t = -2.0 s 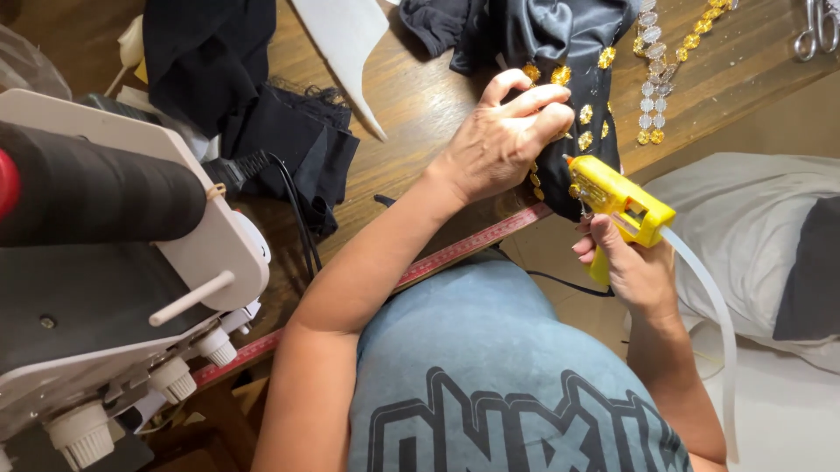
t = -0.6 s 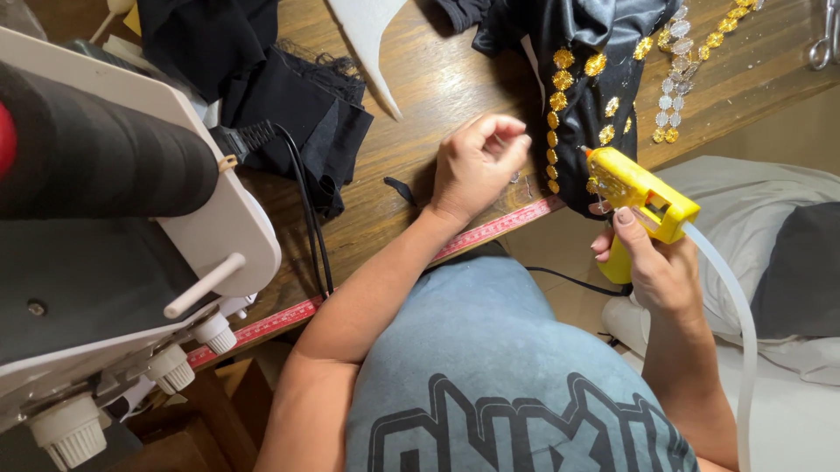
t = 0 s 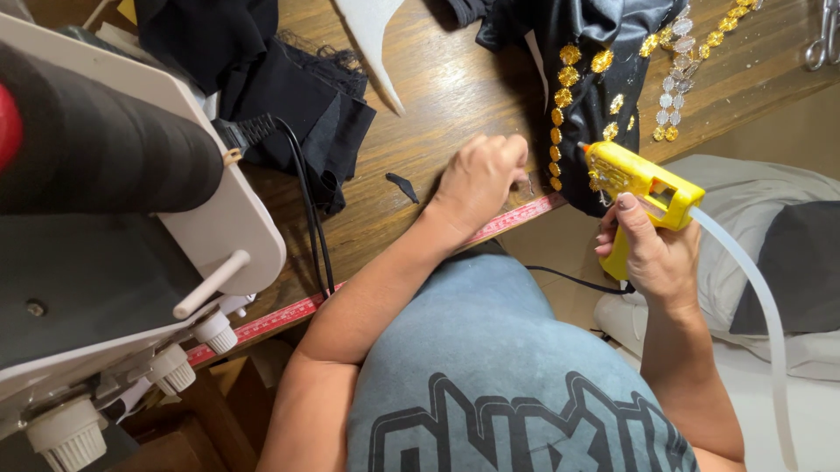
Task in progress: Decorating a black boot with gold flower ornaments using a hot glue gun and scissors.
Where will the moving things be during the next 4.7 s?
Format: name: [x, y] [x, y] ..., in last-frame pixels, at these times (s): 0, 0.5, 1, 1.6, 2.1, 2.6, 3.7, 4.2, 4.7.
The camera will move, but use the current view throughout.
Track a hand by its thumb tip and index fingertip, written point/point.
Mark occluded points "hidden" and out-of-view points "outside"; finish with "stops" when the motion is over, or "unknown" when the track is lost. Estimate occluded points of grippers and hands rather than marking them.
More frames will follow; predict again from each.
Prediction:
gold flower ornament: [530, 165] [545, 157] hidden hidden [565, 158] [560, 138] [564, 145] [581, 144] [582, 142]
left hand: [528, 177]/[515, 166] [542, 154]/[537, 151] [640, 246]/[714, 243] [626, 273]/[664, 292] [555, 162]/[552, 161] [550, 139]/[548, 138] [560, 150]/[559, 141] [575, 147]/[574, 139] [571, 147]/[573, 143]
right hand: [622, 195]/[614, 221] [626, 196]/[616, 202] [629, 220]/[638, 221] [620, 199]/[617, 206] [621, 194]/[619, 210] [619, 197]/[614, 204] stops

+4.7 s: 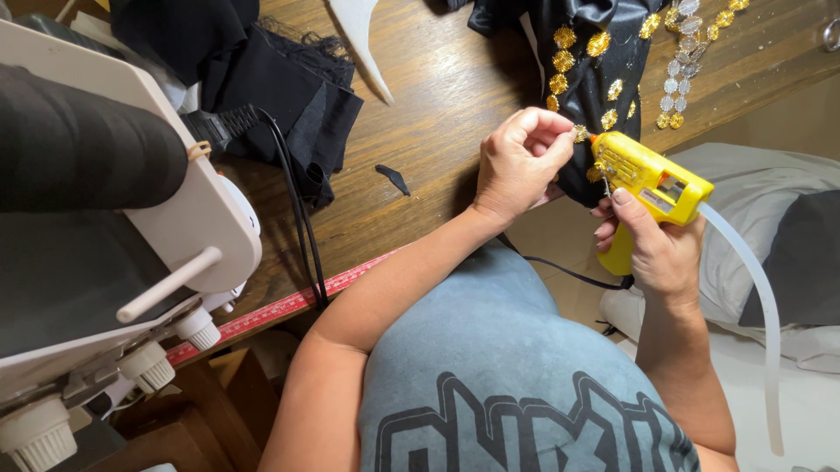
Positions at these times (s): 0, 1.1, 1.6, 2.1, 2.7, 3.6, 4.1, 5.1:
yellow hot glue gun: [646, 181] hidden hidden hidden [669, 182] [454, 152] stops
black satin boot with gold ornaments: [592, 66] [592, 66] [592, 66] [592, 66] [592, 66] [592, 66] [595, 53] [675, 78]
left hand: [567, 138]/[568, 134] [591, 138]/[559, 84] [716, 263]/[710, 213] [452, 283]/[448, 284] [473, 336]/[472, 330] [565, 226]/[536, 214] [583, 131]/[534, 108] [633, 72]/[607, 87]

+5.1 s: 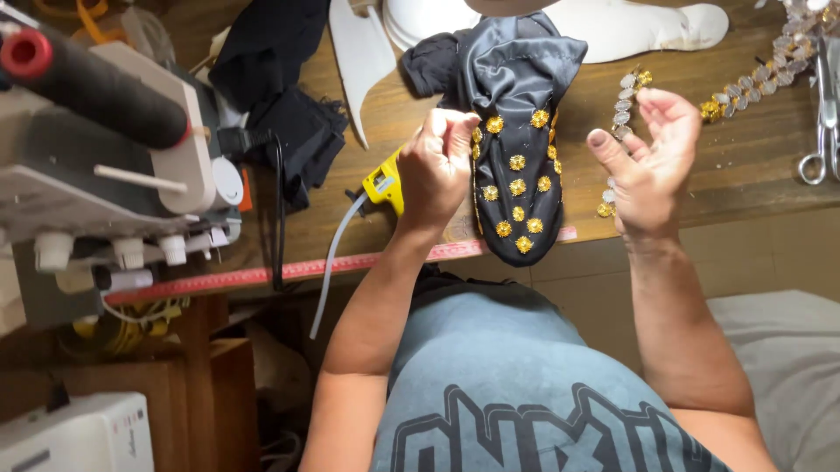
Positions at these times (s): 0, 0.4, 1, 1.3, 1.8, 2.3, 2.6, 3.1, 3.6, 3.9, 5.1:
left hand: [477, 123]/[468, 134] [506, 197]/[466, 172] [539, 236]/[523, 203] [499, 234]/[495, 224] [493, 199]/[505, 202] [473, 237]/[476, 236] [402, 328]/[406, 331] [448, 272]/[435, 255] [560, 262]/[524, 174] [546, 260]/[503, 172] [520, 203]/[474, 151]
right hand: [573, 134]/[638, 101] [522, 155]/[587, 103] [568, 151]/[572, 144] [542, 218]/[537, 208] [529, 195]/[532, 192] [629, 260]/[632, 265] [654, 315]/[669, 321] [578, 188]/[576, 158] [552, 228]/[564, 161] [559, 221]/[570, 149] [598, 115]/[619, 76]

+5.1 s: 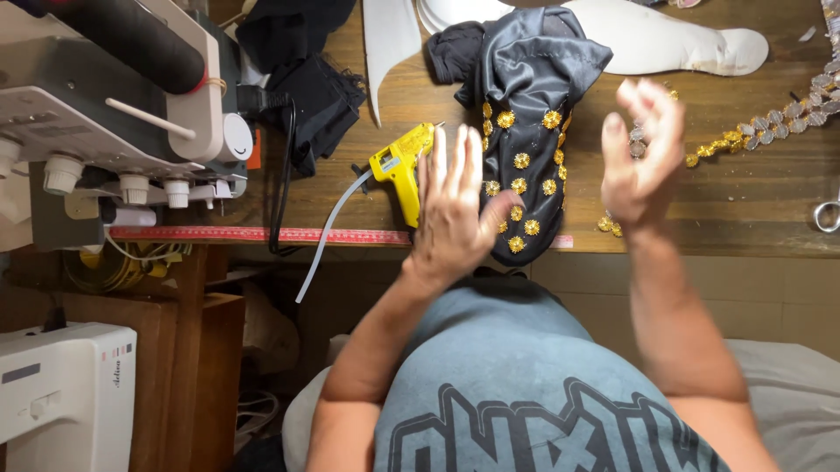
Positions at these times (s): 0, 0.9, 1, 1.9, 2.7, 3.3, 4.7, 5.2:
left hand: [516, 197]/[480, 139] [509, 94]/[506, 71] [533, 77]/[521, 32] [457, 30]/[453, 34] [440, 30]/[440, 59] [499, 242]/[503, 252] [627, 407]/[620, 415] [602, 394]/[621, 397]
right hand: [609, 120]/[637, 82] [606, 74]/[625, 53] [611, 39]/[613, 16] outside [598, 14]/[603, 0] [531, 263]/[528, 268] [672, 436]/[667, 436] [651, 396]/[660, 385]

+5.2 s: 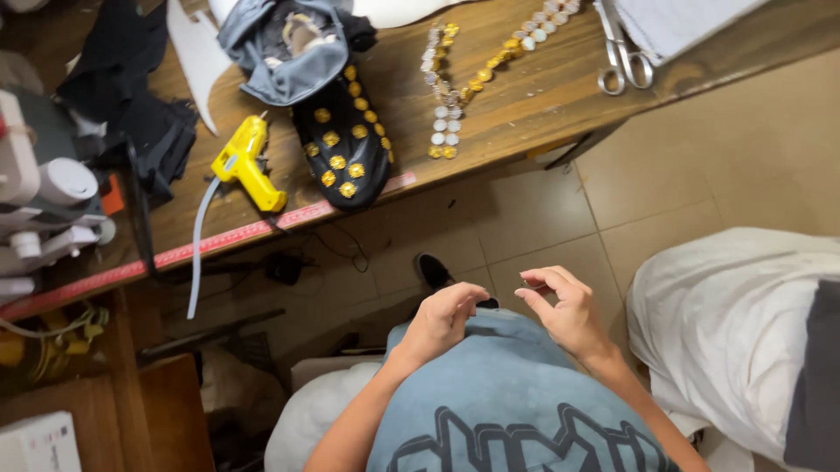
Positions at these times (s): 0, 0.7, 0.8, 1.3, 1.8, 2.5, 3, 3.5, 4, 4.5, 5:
black satin boot with gold ornaments: [319, 94] [319, 94] [323, 87] [333, 98] [339, 93] [403, 71] [388, 73] [378, 101] [375, 97] [376, 83] [376, 83]
left hand: [473, 299]/[485, 293] [326, 98]/[305, 58] [294, 69]/[282, 52] [377, 49]/[333, 46] [370, 24]/[355, 43] outside/[381, 47] [400, 113]/[329, 92] [378, 184]/[311, 178] [389, 184]/[373, 169] [395, 191]/[395, 198] [392, 229]/[380, 226]
right hand: [521, 287]/[524, 274] [417, 163]/[410, 150] [411, 167]/[405, 149] [422, 126]/[414, 99] [430, 98]/[415, 68] [461, 73]/[433, 0] [395, 2]/[404, 11] [388, 91]/[376, 48] [395, 94]/[398, 82] [435, 167]/[435, 158] [374, 172]/[369, 171]

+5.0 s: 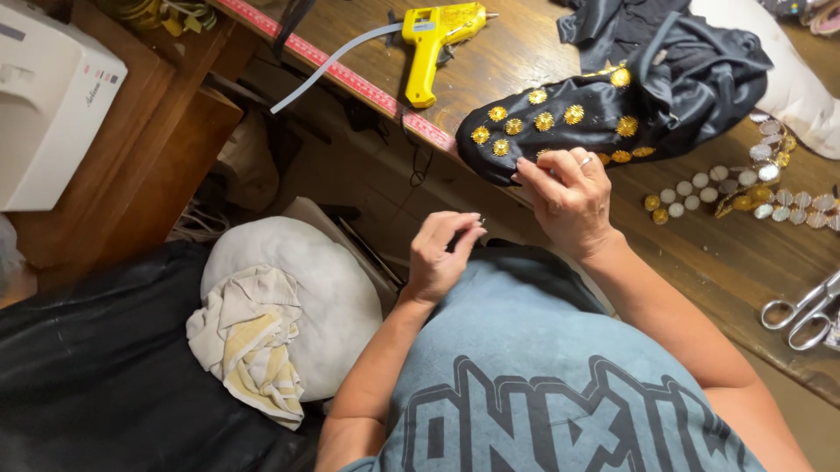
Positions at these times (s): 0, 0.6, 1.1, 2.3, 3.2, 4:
black satin boot with gold ornaments: [617, 108] [606, 105] [593, 97] [595, 98] [590, 95] [595, 109]
left hand: [483, 225]/[477, 215] [475, 132]/[467, 109] [467, 136]/[468, 106] [474, 148]/[485, 107] [481, 131]/[505, 101] [550, 103]/[560, 82]
right hand: [522, 170]/[519, 164] [543, 268]/[565, 278] [434, 169]/[497, 119] [496, 126]/[510, 125] [486, 142]/[494, 133] [553, 138]/[569, 115]

